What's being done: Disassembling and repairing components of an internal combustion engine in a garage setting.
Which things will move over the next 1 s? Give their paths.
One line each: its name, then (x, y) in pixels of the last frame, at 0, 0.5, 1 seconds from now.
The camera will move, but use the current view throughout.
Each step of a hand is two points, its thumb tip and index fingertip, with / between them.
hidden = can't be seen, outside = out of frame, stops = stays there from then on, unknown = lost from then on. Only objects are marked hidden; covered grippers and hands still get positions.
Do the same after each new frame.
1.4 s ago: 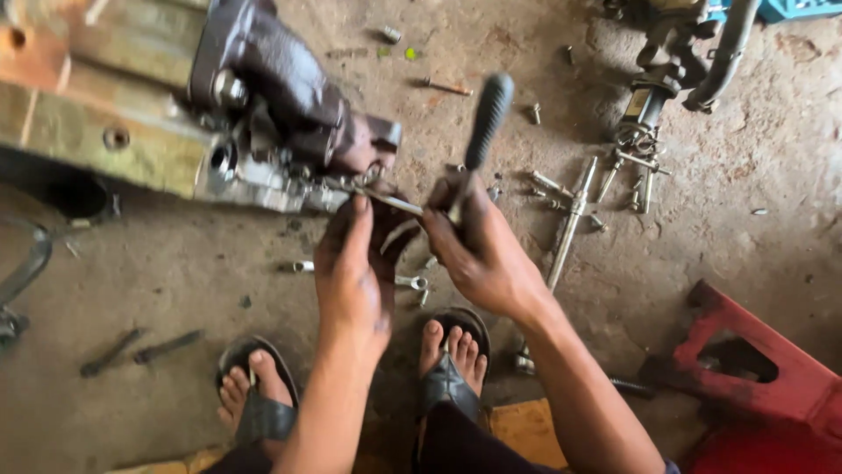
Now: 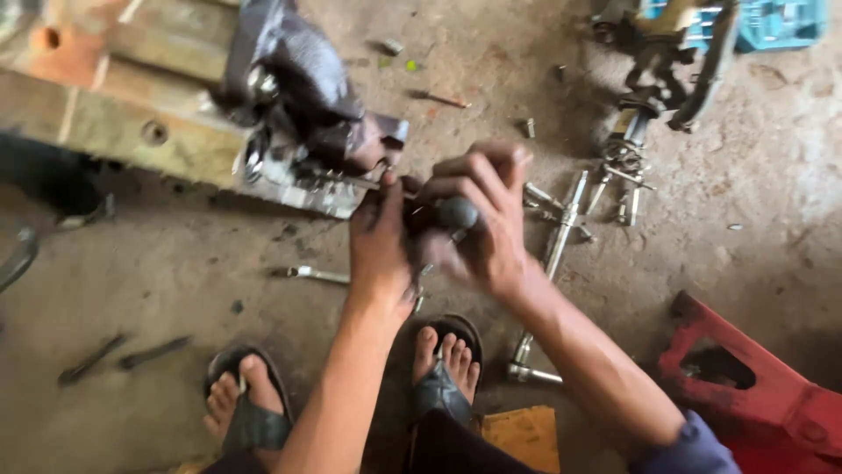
ratchet wrench with black handle and extension bar: (432, 211) (441, 231) (458, 203)
left hand: (390, 180)/(412, 183) (400, 172)/(421, 166) (406, 181)/(424, 182)
right hand: (424, 210)/(422, 178) (450, 290)/(431, 242) (459, 195)/(449, 172)

